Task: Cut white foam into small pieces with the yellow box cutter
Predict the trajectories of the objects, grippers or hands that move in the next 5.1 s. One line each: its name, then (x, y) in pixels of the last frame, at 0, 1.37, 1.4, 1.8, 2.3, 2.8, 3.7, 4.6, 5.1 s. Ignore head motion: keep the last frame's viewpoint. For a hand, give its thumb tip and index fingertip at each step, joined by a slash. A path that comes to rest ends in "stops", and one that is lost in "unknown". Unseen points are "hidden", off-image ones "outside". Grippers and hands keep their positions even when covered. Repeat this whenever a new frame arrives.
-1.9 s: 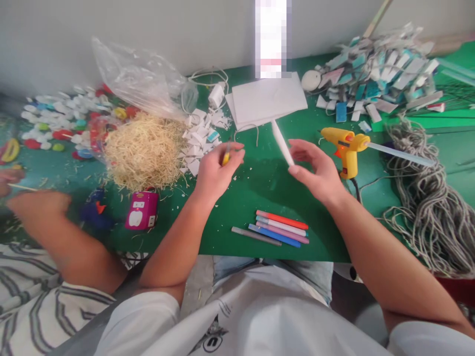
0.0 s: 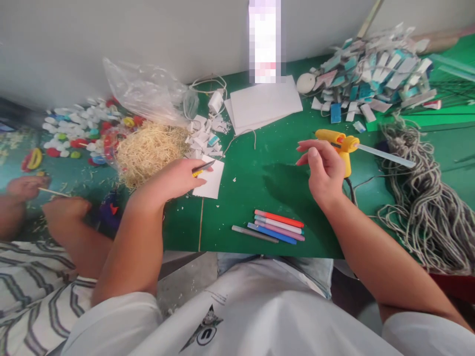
yellow box cutter: (200, 170) (253, 189) (253, 191) (215, 176) (223, 161) (236, 153) (254, 162) (261, 163) (269, 158)
white foam piece: (209, 178) (262, 175) (264, 177) (264, 176) (265, 171) (263, 168) (267, 163) (271, 161) (271, 161)
left hand: (203, 181)/(210, 171) (261, 189)/(260, 177) (263, 194)/(263, 180) (226, 168)/(224, 149) (225, 165)/(225, 155) (238, 160)/(233, 147) (259, 165)/(253, 155) (266, 163)/(264, 157) (280, 157)/(275, 151)
right hand: (312, 148)/(297, 149) (286, 159)/(284, 152) (284, 162)/(283, 154) (276, 185)/(263, 167) (277, 176)/(274, 160) (280, 174)/(271, 166) (277, 179)/(269, 174) stops

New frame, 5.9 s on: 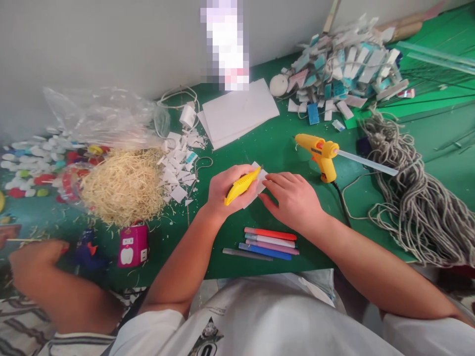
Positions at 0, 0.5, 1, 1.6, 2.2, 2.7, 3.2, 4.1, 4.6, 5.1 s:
yellow box cutter: (243, 185) (252, 201) (237, 189) (239, 198) (243, 199) (236, 193) (237, 196) (235, 201) (230, 211) (219, 229)
left hand: (255, 178)/(255, 172) (258, 192)/(263, 187) (248, 184)/(251, 174) (251, 191)/(259, 180) (255, 193)/(261, 181) (250, 187)/(253, 177) (250, 188)/(254, 178) (246, 191)/(253, 184) (241, 201)/(250, 191) (233, 212)/(243, 204)
right hand: (261, 191)/(262, 186) (265, 188)/(262, 182) (262, 192)/(260, 184) (263, 192)/(262, 178) (263, 192)/(260, 178) (264, 191)/(262, 175) (261, 197)/(257, 183) (255, 200)/(255, 179) (257, 197)/(256, 179) (258, 195)/(256, 181)

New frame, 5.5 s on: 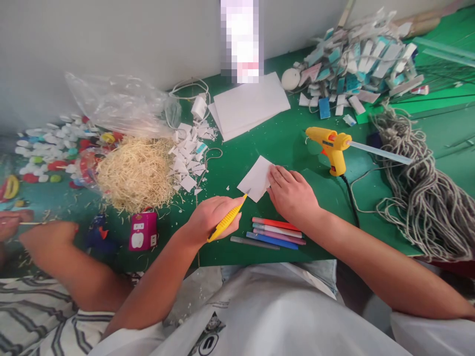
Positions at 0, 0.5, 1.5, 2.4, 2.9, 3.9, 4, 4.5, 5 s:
yellow box cutter: (227, 220) (225, 224) (220, 214) (219, 208) stops
white foam piece: (257, 179) (257, 179) (257, 179) (260, 175) (262, 179) (273, 186) (275, 185) (272, 176) (272, 162)
white foam strip: hidden hidden hidden hidden hidden (255, 184) (254, 182) (253, 173) (259, 166)
left hand: (236, 209)/(246, 202) (233, 214)/(244, 206) (221, 208)/(229, 201) (262, 167)/(258, 157) (258, 165)/(256, 168) (262, 175)/(262, 178) (262, 174)/(260, 180) (261, 171)/(252, 154) (260, 174)/(258, 158)
right hand: (268, 185)/(265, 172) (269, 184)/(265, 172) (263, 186)/(266, 163) (271, 170)/(269, 145) (264, 178)/(258, 176) (272, 181)/(265, 185) (274, 180)/(268, 186) (263, 174)/(263, 171) (265, 165)/(260, 167)

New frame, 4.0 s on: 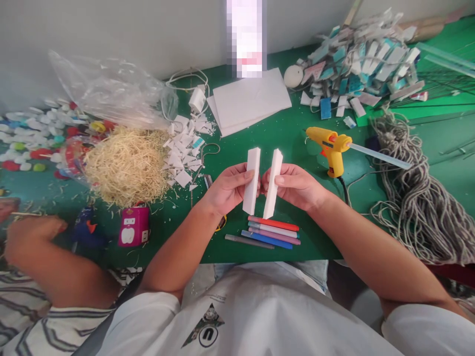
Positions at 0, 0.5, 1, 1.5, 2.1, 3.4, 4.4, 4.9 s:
white foam piece: (273, 184) (270, 175) (270, 161) (268, 165) (263, 168) (267, 162) (255, 161) (255, 159)
white foam strip: (252, 181) (251, 172) (258, 165) (261, 167) (260, 166) (265, 159) (254, 158) (255, 156)
left hand: (261, 173)/(258, 179) (260, 170)/(251, 151) (258, 172)/(257, 156) (264, 178)/(259, 157) (252, 178)/(255, 162) (249, 170)/(249, 161) (240, 169)/(243, 160) (240, 166)/(241, 155)
right hand: (273, 180)/(266, 185) (261, 173)/(261, 170) (264, 164)/(258, 165) (263, 168)/(256, 171) (263, 165)/(260, 166) (280, 153)/(278, 156) (264, 176)/(259, 155) (266, 175)/(262, 155)

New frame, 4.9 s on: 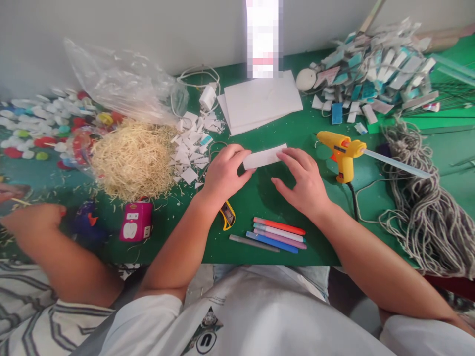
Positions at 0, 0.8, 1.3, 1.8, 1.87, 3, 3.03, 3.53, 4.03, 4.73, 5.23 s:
yellow box cutter: (225, 211) (225, 211) (225, 211) (225, 211) (225, 211) (225, 211) (225, 211) (223, 209) (221, 199) (218, 180) (229, 188)
white foam piece: (266, 160) (269, 181) (269, 181) (269, 181) (269, 181) (269, 181) (269, 181) (270, 177) (261, 183) stops
white foam strip: (265, 156) (264, 158) (269, 161) (269, 168) (269, 167) (269, 155) stops
left hand: (249, 166)/(251, 155) (239, 166)/(249, 156) (254, 170)/(257, 159) (252, 172)/(259, 164) (252, 172)/(258, 163) (229, 187)/(228, 178) (226, 191)/(228, 183) (218, 206)/(228, 205) unknown
right hand: (275, 176)/(273, 156) (274, 189)/(267, 161) (273, 187)/(267, 159) (273, 185)/(268, 161) (273, 185)/(267, 161) (276, 181)/(268, 172) (276, 181)/(268, 172) (275, 178)/(266, 167) (266, 185)/(261, 180) stops

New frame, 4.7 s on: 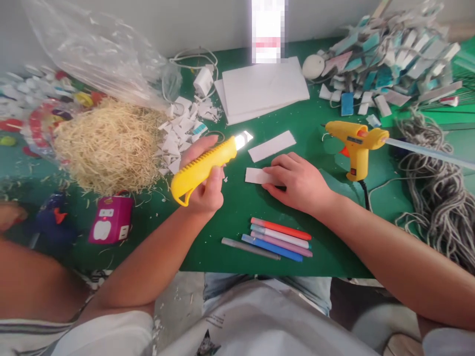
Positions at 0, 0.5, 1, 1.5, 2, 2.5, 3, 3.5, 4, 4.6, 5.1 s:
yellow box cutter: (208, 167) (222, 178) (218, 185) (217, 187) (224, 185) (223, 185) (218, 183) (219, 184) (216, 183) (217, 179) (216, 173)
white foam strip: (272, 146) (272, 146) (272, 146) (272, 146) (272, 146) (272, 146) (272, 146) (272, 146) (272, 146) (268, 156) (270, 157)
left hand: (218, 167)/(214, 142) (236, 171)/(234, 155) (233, 177)/(238, 161) (237, 173)/(241, 167) (243, 172)/(243, 166) (241, 172)/(243, 165) (236, 170)/(241, 163) (238, 171)/(240, 163) (235, 171)/(236, 163) (234, 170)/(234, 161) (232, 165)/(233, 157)
right hand: (265, 182)/(261, 175) (267, 182)/(261, 173) (267, 181)/(261, 171) (263, 181)/(260, 172) (263, 180)/(262, 173) (263, 181)/(261, 174) (264, 180)/(261, 174) (264, 180)/(261, 173) (278, 174)/(263, 164) (268, 175)/(259, 155) (268, 179)/(265, 151)

